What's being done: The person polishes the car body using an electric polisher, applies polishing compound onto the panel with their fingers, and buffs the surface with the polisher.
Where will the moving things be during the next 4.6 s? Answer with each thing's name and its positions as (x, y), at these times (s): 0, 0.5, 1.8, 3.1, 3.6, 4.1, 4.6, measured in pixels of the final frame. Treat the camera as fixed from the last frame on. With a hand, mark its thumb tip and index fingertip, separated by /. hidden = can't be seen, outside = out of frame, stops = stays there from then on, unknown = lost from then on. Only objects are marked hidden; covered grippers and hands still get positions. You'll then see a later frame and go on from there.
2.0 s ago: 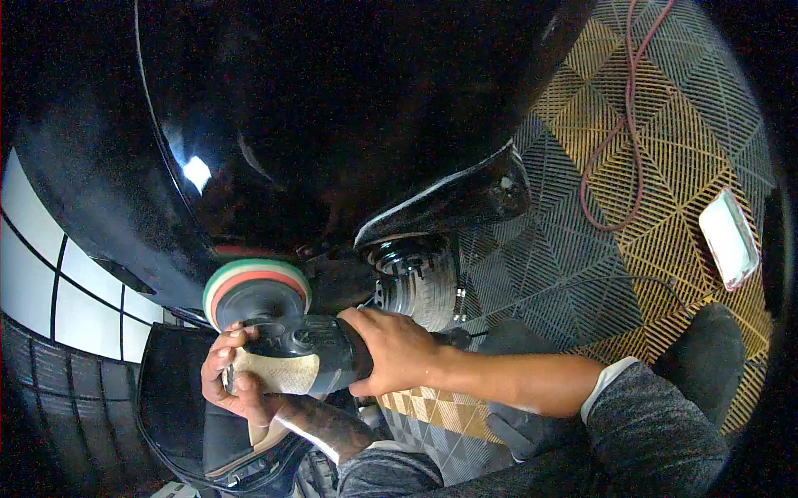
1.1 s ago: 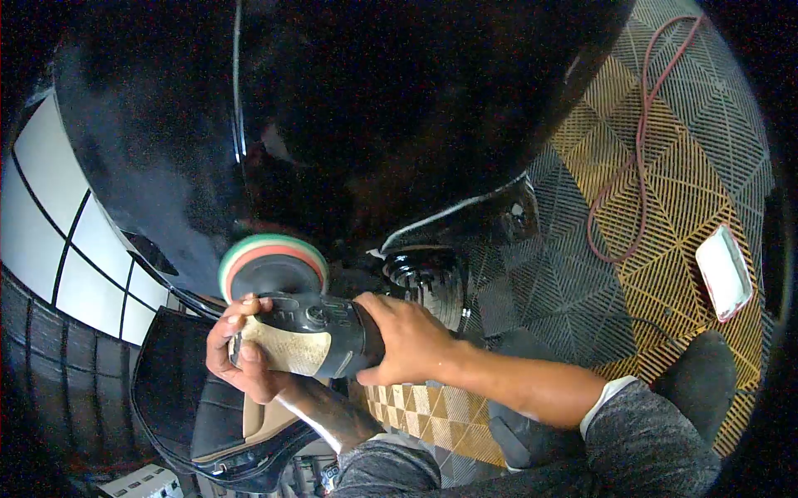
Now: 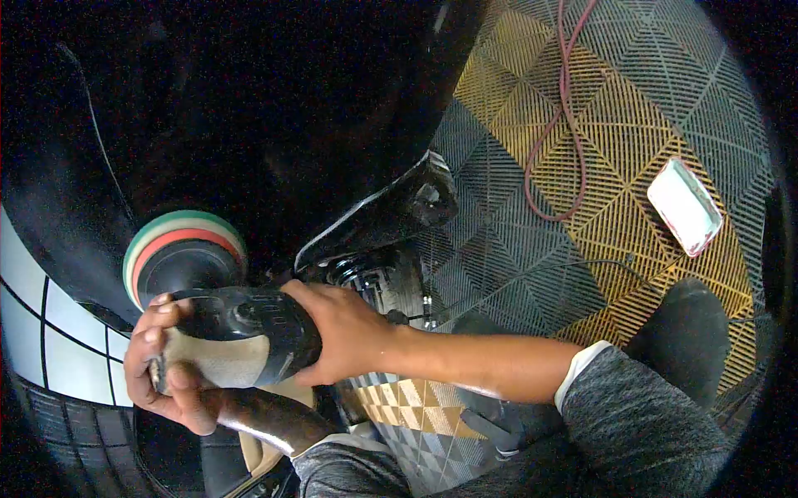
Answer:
electric polisher with green pad: (224, 324) (200, 324) (474, 124) (179, 386) hidden hidden (726, 232)
left hand: (170, 374)/(144, 324) (140, 365)/(115, 312) outside (522, 358)/(534, 340) (603, 291)/(608, 263) (541, 332)/(546, 317) (496, 346)/(495, 342)
right hand: (297, 371)/(283, 295) (295, 362)/(277, 288) (416, 95)/(364, 17) (185, 383)/(144, 338) outside unknown

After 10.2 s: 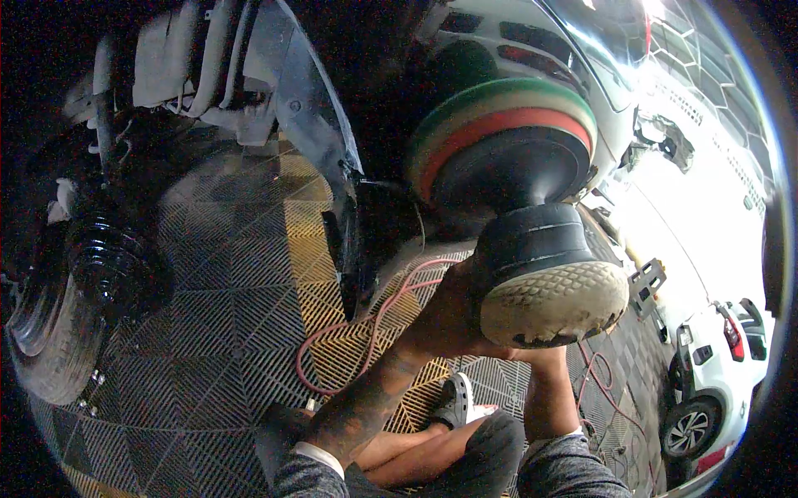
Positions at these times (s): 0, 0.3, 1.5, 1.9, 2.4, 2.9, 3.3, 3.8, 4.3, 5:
electric polisher with green pad: (530, 243) (528, 248) (524, 257) (510, 269) (495, 281) (510, 267) (505, 274) (526, 258) (511, 262) (512, 266)
left hand: (522, 360)/(532, 261) (519, 358)/(525, 267) (517, 357)/(521, 266) (507, 357)/(508, 284) (501, 367)/(505, 302) (505, 356)/(505, 287) (510, 357)/(507, 292) unknown
right hand: (486, 357)/(520, 270) (472, 361)/(506, 285) (470, 356)/(500, 295) (471, 363)/(505, 291) (474, 361)/(503, 296) (463, 366)/(508, 290) (471, 360)/(513, 286) (471, 358)/(495, 298) (470, 362)/(511, 292) (468, 361)/(507, 301)

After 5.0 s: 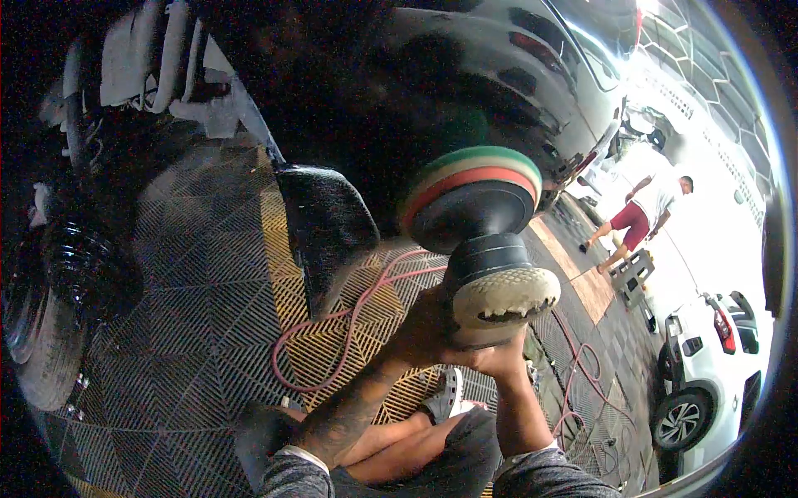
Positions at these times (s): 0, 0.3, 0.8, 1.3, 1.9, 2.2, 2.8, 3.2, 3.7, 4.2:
electric polisher with green pad: (489, 259) (488, 264) (463, 270) (458, 276) (453, 278) (459, 272) (478, 265) (484, 263) (482, 263) (486, 254)
left hand: (487, 354)/(483, 287) (486, 355)/(484, 298) (475, 364)/(473, 306) (468, 369)/(470, 315) (468, 372)/(473, 320) (469, 369)/(475, 316) (478, 362)/(483, 310) (476, 361)/(479, 307) (472, 357)/(475, 302) (462, 355)/(463, 297)
right hand: (442, 361)/(486, 296) (440, 354)/(474, 296) (444, 352)/(476, 291) (443, 361)/(476, 295) (444, 370)/(478, 290) (444, 364)/(480, 294) (442, 356)/(476, 294) (435, 355)/(468, 299) (434, 360)/(469, 298) (427, 357)/(473, 290)

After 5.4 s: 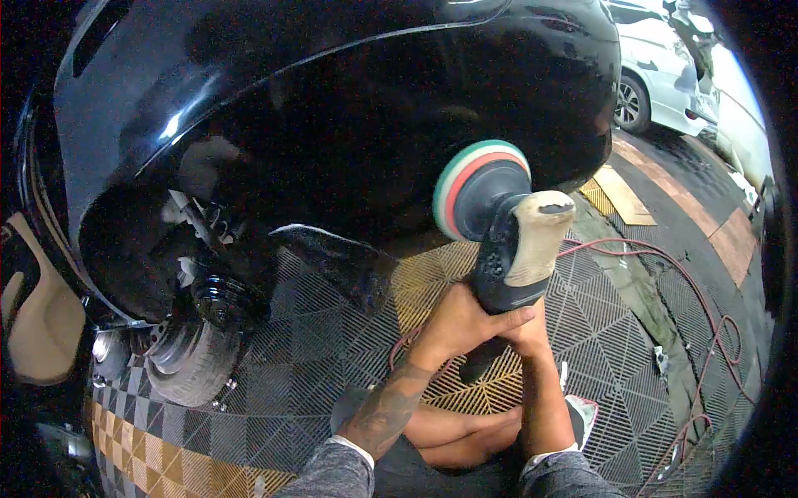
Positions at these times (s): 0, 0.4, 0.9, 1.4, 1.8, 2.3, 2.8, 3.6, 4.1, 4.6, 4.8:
electric polisher with green pad: (511, 243) (521, 199) (470, 211) (387, 200) (404, 177) (335, 170) (307, 164) (308, 231) (525, 203) (367, 231) (414, 225)
left hand: (532, 319)/(507, 282) (586, 273)/(599, 212) (527, 243)/(529, 215) (412, 254)/(393, 230) (456, 214)/(450, 183) (289, 256)/(258, 232) (236, 255)/(198, 239) (226, 157)/(224, 105) (585, 132)/(582, 111) (341, 161)/(342, 99) (402, 158)/(407, 100)
right hand: (487, 315)/(498, 273) (503, 300)/(518, 264) (465, 313)/(479, 284) (418, 326)/(432, 268) (428, 308)/(441, 269) (428, 302)/(426, 258) (423, 306)/(414, 259) (401, 362)/(423, 288) (503, 320)/(486, 308) (443, 320)/(445, 294) (470, 312)/(476, 296)

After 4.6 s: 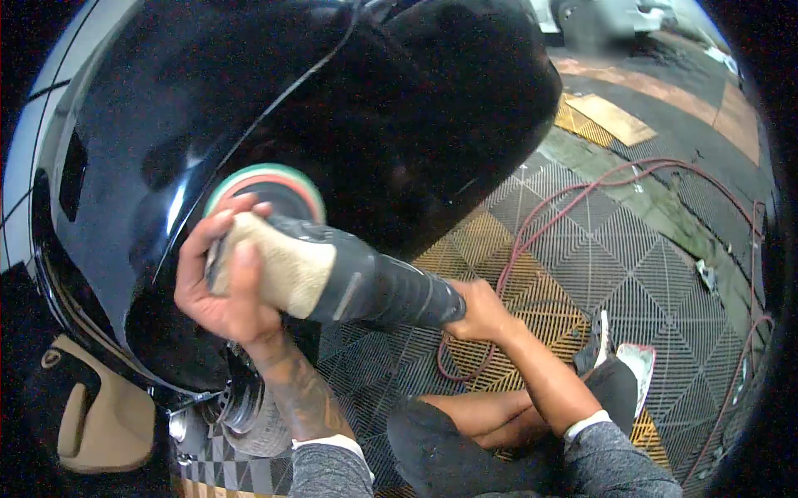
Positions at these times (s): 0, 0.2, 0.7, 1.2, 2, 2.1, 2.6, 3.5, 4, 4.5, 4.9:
electric polisher with green pad: (324, 271) (359, 253) (493, 195) (361, 271) (488, 182) (471, 195) (318, 281) (424, 242) (283, 303) (302, 292) (454, 180)
left hand: (249, 246)/(231, 204) (286, 225)/(271, 181) (511, 98)/(506, 84) (307, 231)/(307, 185) (530, 99)/(520, 68) (512, 109)/(502, 73) (208, 278)/(196, 226) (449, 157)/(443, 121) (190, 310)/(175, 281) (146, 282)/(149, 228) outside
right hand: (445, 318)/(441, 293) (468, 302)/(471, 285) (498, 289)/(500, 281) (450, 327)/(453, 311) (485, 301)/(491, 293) (480, 310)/(484, 301) (423, 334)/(422, 313) (451, 324)/(454, 316) (419, 340)/(416, 316) (431, 335)/(425, 311) (484, 280)/(481, 272)

